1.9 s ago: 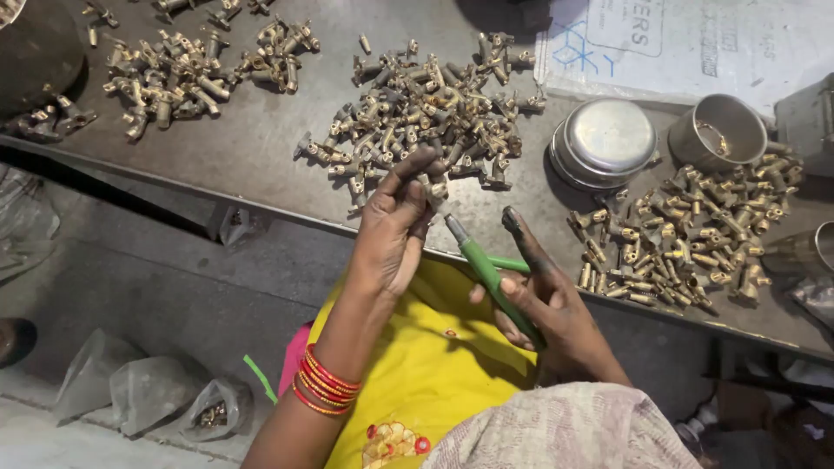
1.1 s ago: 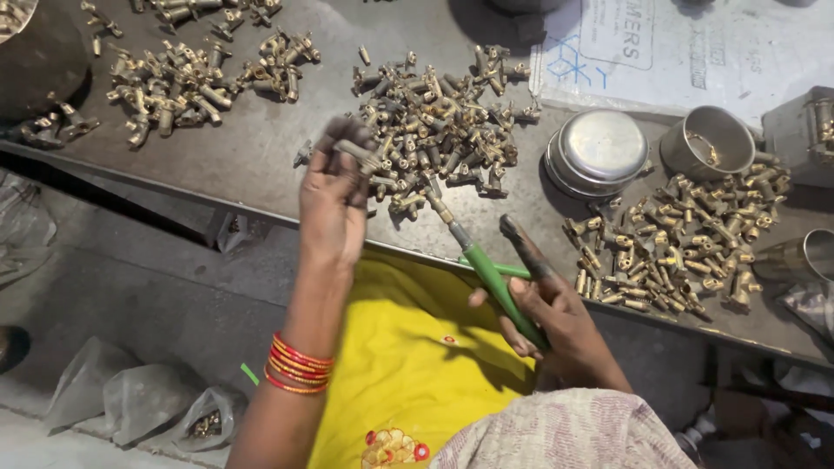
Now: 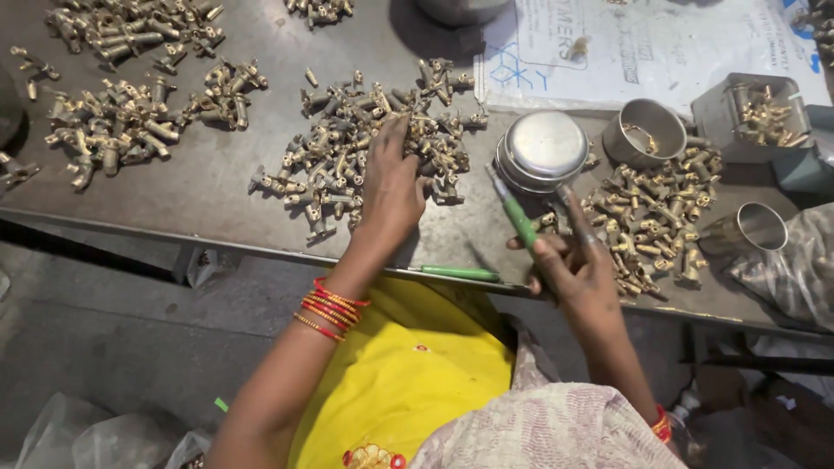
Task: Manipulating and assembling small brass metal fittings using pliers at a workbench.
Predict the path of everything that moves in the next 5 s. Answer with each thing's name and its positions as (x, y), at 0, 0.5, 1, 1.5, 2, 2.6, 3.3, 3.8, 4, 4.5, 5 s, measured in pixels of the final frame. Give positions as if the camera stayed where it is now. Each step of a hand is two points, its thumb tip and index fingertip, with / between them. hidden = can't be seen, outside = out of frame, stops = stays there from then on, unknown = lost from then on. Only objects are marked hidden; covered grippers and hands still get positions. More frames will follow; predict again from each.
green-handled tool with metal tip: (523, 227) (468, 257) (452, 267) (448, 271) (414, 310) (415, 359) (411, 307) (417, 291) (413, 294) (433, 276) (436, 284)
small brass fitting: hidden (403, 209) (388, 220) (359, 250) (386, 248) (412, 279) (383, 251) (325, 223) (340, 224) (371, 212) (369, 216)
left hand: (424, 180)/(413, 178) (374, 212)/(387, 176) (378, 212)/(366, 179) (372, 246)/(374, 221) (406, 238)/(418, 232) (433, 272)/(442, 273) (402, 240)/(403, 239) (284, 192)/(314, 188) (295, 197)/(331, 189) (348, 206)/(362, 177) (357, 217)/(351, 184)
right hand: (537, 243)/(573, 189) (488, 276)/(507, 211) (469, 291)/(477, 227) (463, 288)/(487, 222) (440, 306)/(456, 202) (428, 271)/(451, 195) (437, 283)/(446, 217) (433, 311)/(442, 239) (431, 310)/(441, 241) (452, 287)/(463, 226) (468, 294)/(432, 299)

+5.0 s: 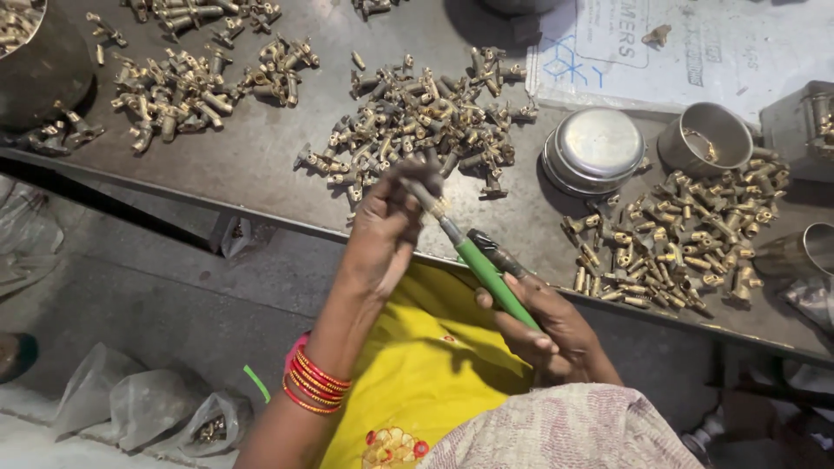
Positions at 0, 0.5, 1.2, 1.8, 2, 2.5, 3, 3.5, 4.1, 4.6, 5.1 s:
green-handled tool with metal tip: (487, 272) (496, 259) (589, 221) (574, 232) (559, 243) (520, 249) (500, 248) (491, 262) (465, 306) (480, 325) (469, 333)
small brass fitting: (427, 199) (429, 191) (672, 28) stops
small brass fitting: (493, 186) (493, 186) (493, 186) (493, 186) (497, 199) (460, 193) (438, 205) (414, 231) (447, 237) (468, 249) (456, 241)
left hand: (418, 198)/(417, 166) (421, 187)/(424, 158) (429, 181)/(409, 172) (485, 174)/(503, 172) (489, 189)/(486, 183) (441, 196)/(454, 158) (446, 196)/(444, 169) (430, 236)/(430, 201) (475, 226)/(477, 226) (497, 240)/(503, 247) (490, 238)/(503, 249)
right hand: (520, 285)/(481, 286) (512, 286)/(536, 221) (604, 240)/(640, 187) (589, 256)/(620, 208) (577, 266)/(604, 212) (530, 272)/(560, 213) (523, 280)/(527, 226) (516, 276)/(534, 218) (496, 274)/(514, 201) (494, 250)/(525, 160) (486, 250)/(524, 167)

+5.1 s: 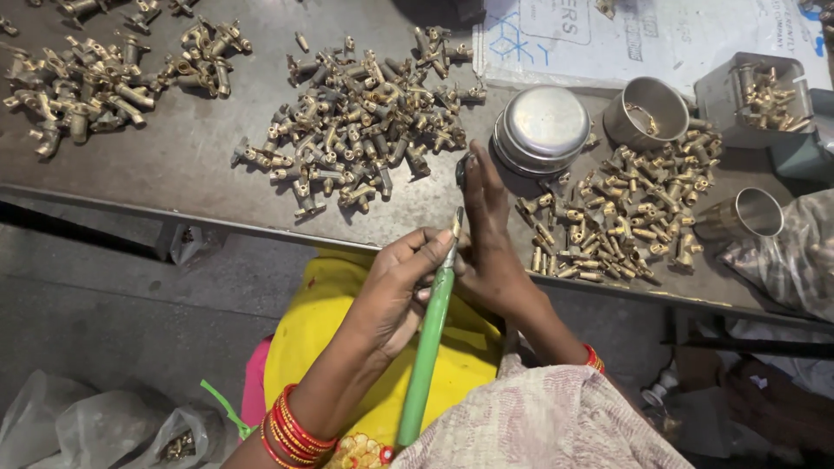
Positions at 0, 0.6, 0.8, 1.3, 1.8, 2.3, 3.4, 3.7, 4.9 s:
green-handled tool with metal tip: (429, 339) (420, 340) (424, 292) (425, 272) (424, 262) (434, 263) (444, 273) (475, 268) (471, 231)
small brass fitting: (407, 244) (390, 236) (383, 233) (336, 204) (369, 199) (368, 199) (381, 229) (401, 257) (582, 13)
left hand: (443, 238)/(459, 247) (442, 242)/(447, 249) (415, 216)/(420, 218) (301, 163)/(339, 165) (361, 180)/(364, 153) (368, 194)/(374, 163) (378, 222)/(382, 197) (388, 218)/(394, 201) (426, 202)/(424, 188)
right hand: (443, 248)/(472, 161) (461, 198)/(427, 162) (441, 258)/(457, 188) (435, 297)/(454, 217) (445, 284)/(463, 203) (451, 275)/(461, 204) (460, 290)/(467, 224) (496, 288)/(483, 225) (484, 256)/(506, 190)

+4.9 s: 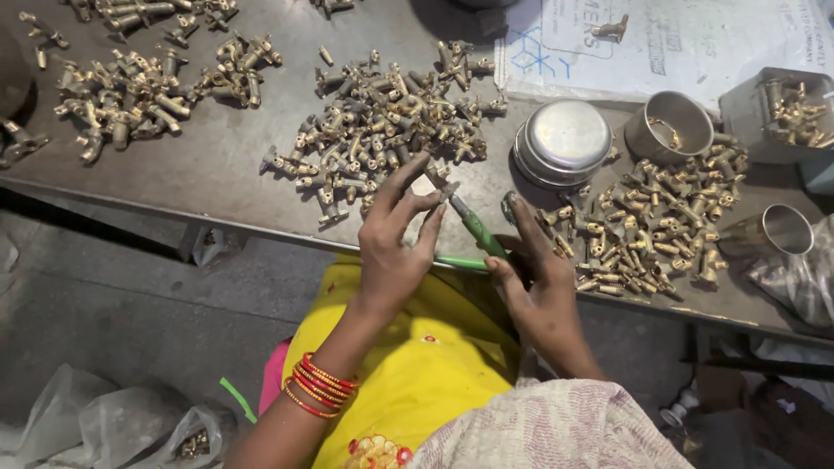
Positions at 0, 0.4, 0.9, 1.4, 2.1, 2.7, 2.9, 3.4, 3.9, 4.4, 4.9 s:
green-handled tool with metal tip: (483, 237) (465, 245) (462, 259) (452, 267) (433, 355) (422, 357) (426, 327) (435, 265) (441, 256) (450, 251) (457, 270)
small brass fitting: (440, 185) (404, 199) (350, 214) (391, 232) hidden hidden hidden (346, 214) (387, 211) (391, 198) (395, 203)
left hand: (440, 209)/(439, 195) (410, 196)/(400, 164) (360, 216)/(350, 173) (422, 221)/(430, 207) (456, 258)/(461, 263) (462, 265)/(465, 270) (442, 244)/(449, 242) (365, 196)/(373, 196) (378, 184)/(385, 175) (387, 195)/(392, 166) (387, 203)/(384, 168)
right hand: (496, 262)/(519, 198) (480, 271)/(484, 216) (486, 268)/(503, 203) (470, 282)/(474, 210) (436, 260)/(474, 186) (451, 232)/(439, 191) (469, 255)/(463, 177) (453, 300)/(475, 222) (461, 283)/(492, 212) (468, 276)/(487, 211) (485, 274)/(471, 301)

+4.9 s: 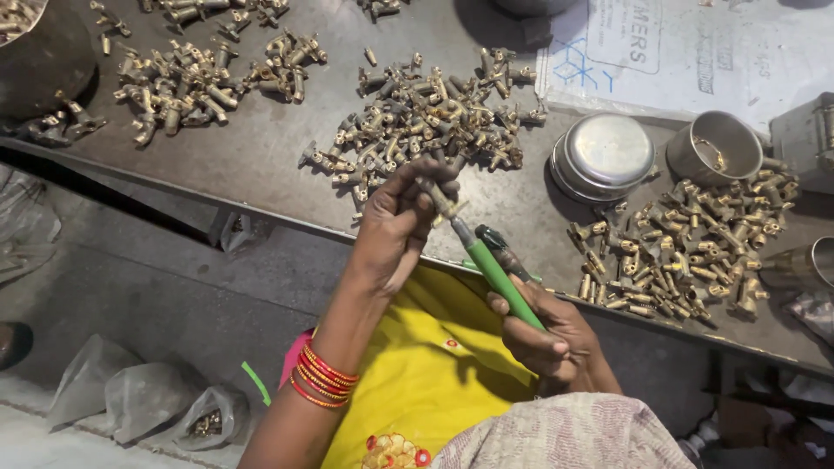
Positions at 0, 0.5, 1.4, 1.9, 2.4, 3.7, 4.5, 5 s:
green-handled tool with metal tip: (494, 272) (491, 257) (561, 225) (512, 228) (503, 244) (477, 267) (499, 324) (486, 334)
small brass fitting: (440, 201) (442, 199) (674, 9) (674, 9) (674, 9) hidden hidden hidden
small brass fitting: hidden hidden hidden (458, 159) (448, 188) (429, 224) (481, 248) hidden
left hand: (431, 200)/(431, 165) (440, 198)/(443, 170) (438, 124)/(435, 115) (434, 165)/(448, 132) (447, 180)/(449, 146) (460, 212)/(467, 202) (511, 244)/(515, 242) (505, 243)/(517, 248)
right hand: (522, 278)/(507, 304) (511, 287)/(543, 221) (575, 250)/(614, 198) (527, 254)/(561, 188) (517, 269)/(537, 208) (498, 285)/(505, 209) (512, 255)/(541, 159) (495, 247)/(540, 160)

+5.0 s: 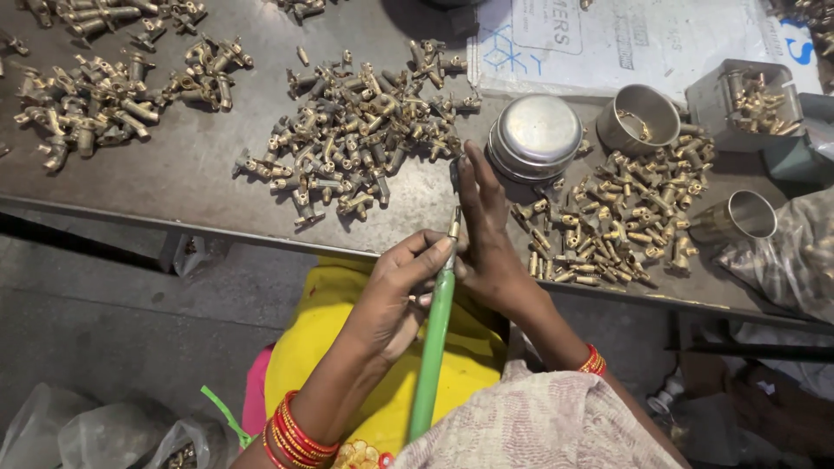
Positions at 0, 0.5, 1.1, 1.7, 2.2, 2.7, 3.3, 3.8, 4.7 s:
green-handled tool with metal tip: (434, 339) (414, 352) (425, 281) (422, 274) (454, 281) (454, 276) (441, 258) (498, 231) (499, 237)
small brass fitting: hidden hidden (381, 233) (355, 221) (382, 213) (385, 209) (360, 199) (450, 131) (610, 9)
left hand: (443, 245)/(457, 248) (447, 251)/(454, 256) (409, 217)/(407, 210) (322, 182)/(352, 178) (372, 205)/(369, 168) (381, 206)/(378, 174) (359, 199)/(356, 164) (368, 204)/(363, 186) (397, 157)/(391, 143)
right hand: (439, 249)/(464, 160) (425, 235)/(410, 193) (445, 289)/(448, 233) (445, 296)/(463, 221) (462, 284)/(471, 208) (473, 274)/(447, 284) (462, 282)/(478, 207) (525, 244)/(537, 180) (511, 258)/(535, 200)

